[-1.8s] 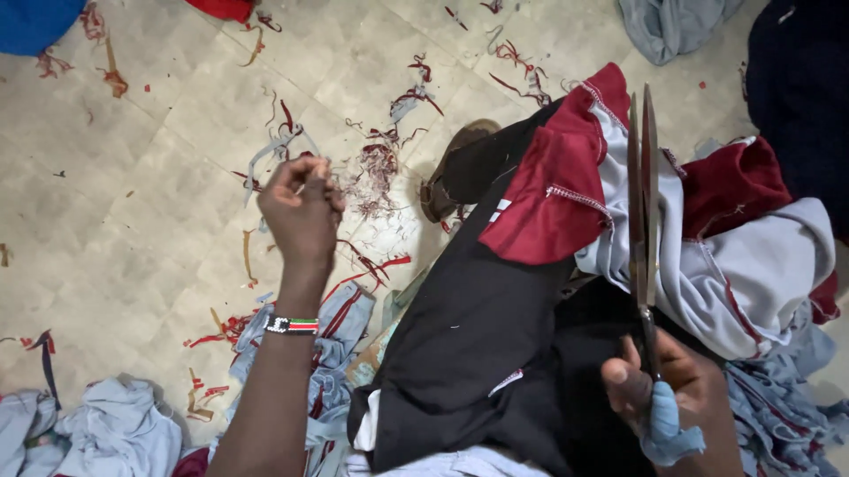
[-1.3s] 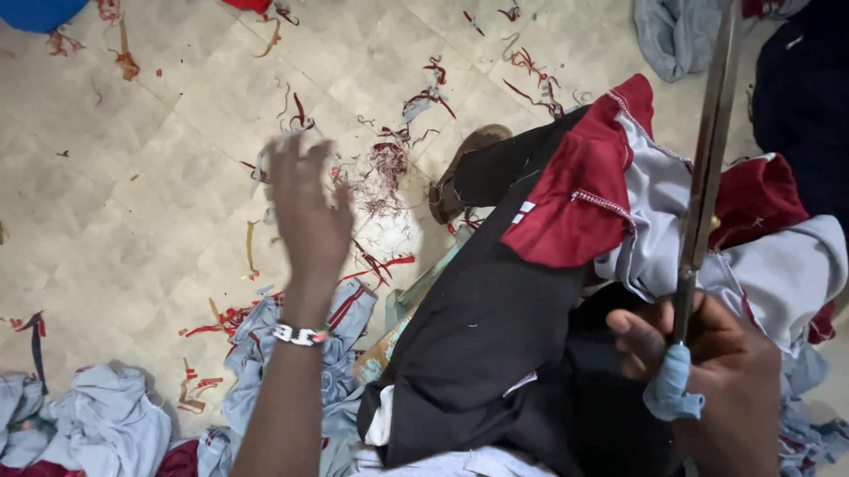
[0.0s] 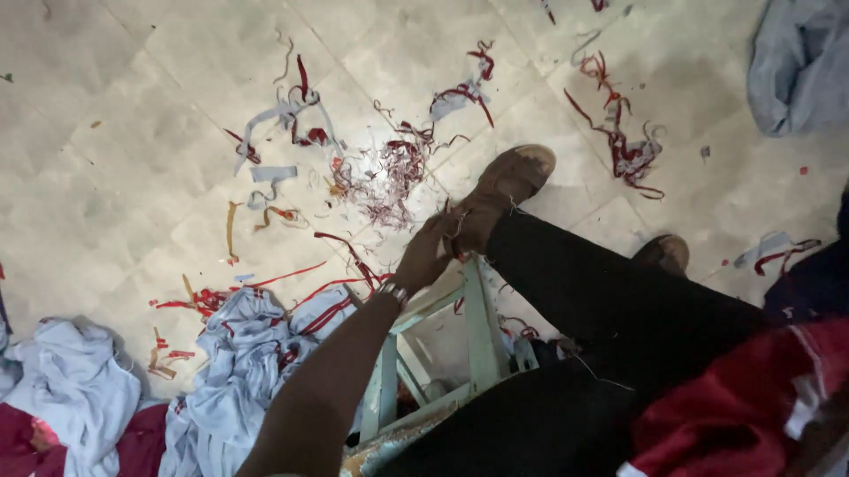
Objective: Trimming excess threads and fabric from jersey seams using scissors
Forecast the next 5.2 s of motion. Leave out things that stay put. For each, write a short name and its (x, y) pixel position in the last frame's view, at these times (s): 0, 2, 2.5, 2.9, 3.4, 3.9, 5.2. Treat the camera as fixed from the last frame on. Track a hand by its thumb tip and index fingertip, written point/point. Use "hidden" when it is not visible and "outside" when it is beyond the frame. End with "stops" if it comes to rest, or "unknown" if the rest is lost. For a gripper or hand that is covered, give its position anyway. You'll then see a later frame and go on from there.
large scissors with blue-wrapped handle: hidden (811, 393) (816, 417) outside outside outside outside
maroon and light grey jersey: (749, 404) (722, 396) (807, 443) outside outside outside outside
left hand: (454, 246)/(455, 218) (440, 217)/(441, 207) (440, 195)/(427, 193) outside outside outside outside
right hand: (456, 233)/(455, 244) (466, 224)/(464, 225) (694, 450)/(705, 436) outside outside outside outside

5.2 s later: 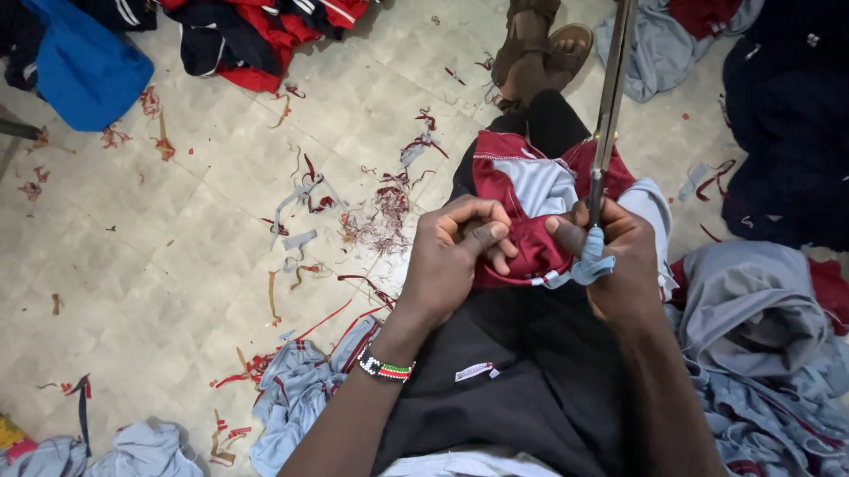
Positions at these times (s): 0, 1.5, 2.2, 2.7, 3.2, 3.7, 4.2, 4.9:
large scissors with blue-wrapped handle: (604, 143) (582, 353) (578, 352) (582, 354) (559, 359) (578, 359) (612, 341) (552, 324)
left hand: (504, 224)/(510, 224) (483, 255)/(487, 237) (466, 243)/(478, 243) (468, 237)/(478, 240) (467, 243)/(471, 244) (440, 233)/(446, 232) (491, 242)/(484, 235) (468, 248)/(488, 232)
right hand: (557, 223)/(567, 228) (637, 445)/(634, 444) (629, 437)/(627, 438) (637, 450)/(631, 454) (625, 443)/(619, 442) (645, 457)/(629, 449) (633, 465)/(633, 441) (588, 426)/(592, 437)

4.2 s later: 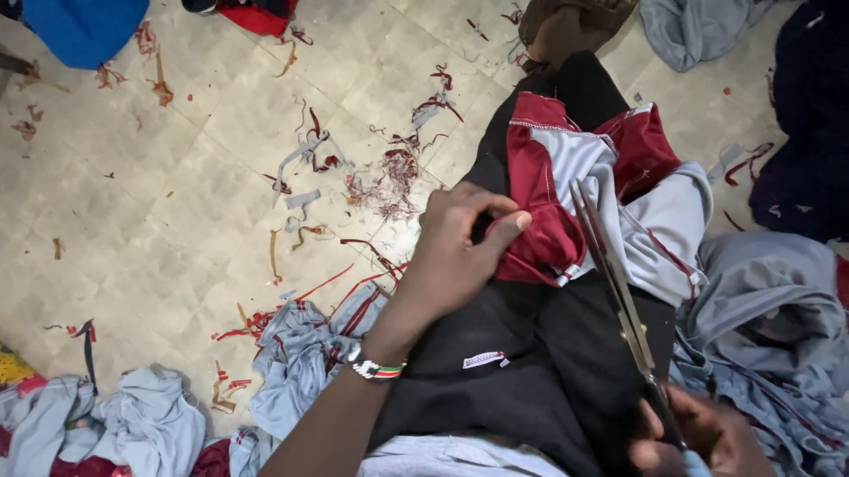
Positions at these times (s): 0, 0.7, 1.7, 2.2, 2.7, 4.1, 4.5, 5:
large scissors with blue-wrapped handle: (633, 331) (573, 311) (552, 305) (561, 351) (549, 328) (597, 131) (594, 140) (612, 221)
maroon and light grey jersey: (602, 199) (607, 201) (600, 200) (593, 196) (596, 198) (574, 194) (576, 195) (580, 203)
left hand: (521, 223)/(512, 214) (495, 229)/(519, 212) (477, 224)/(479, 221) (473, 224)/(471, 221) (450, 222)/(448, 217) (476, 252)/(480, 236) (462, 230)/(469, 240) (461, 254)/(449, 214)
right hand: (641, 458)/(643, 434) (602, 421)/(603, 430) (604, 381)/(589, 400) (621, 437)/(603, 437) (596, 443)/(580, 421) (539, 235)/(561, 227) (536, 244)/(559, 235) (592, 323)/(616, 307)

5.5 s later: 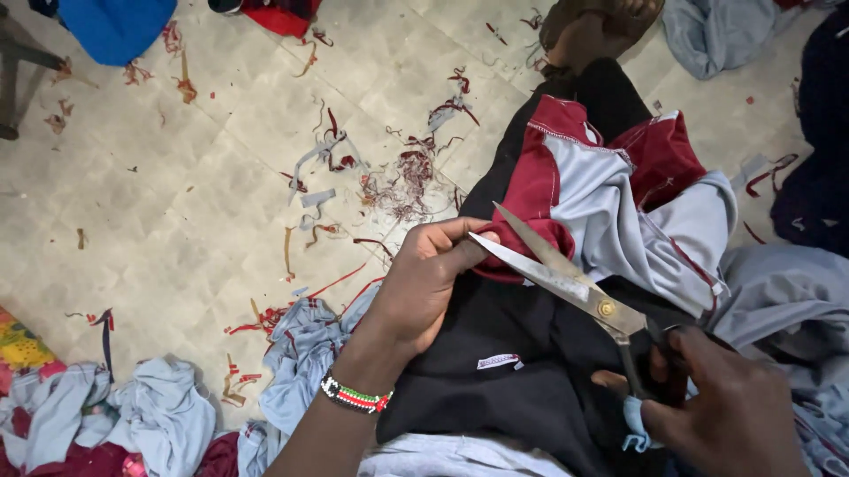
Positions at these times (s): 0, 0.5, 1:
large scissors with blue-wrapped handle: (605, 309) (610, 306) (613, 207)
right hand: (615, 395)/(670, 386) (651, 394)/(670, 365) (560, 313)/(601, 281)

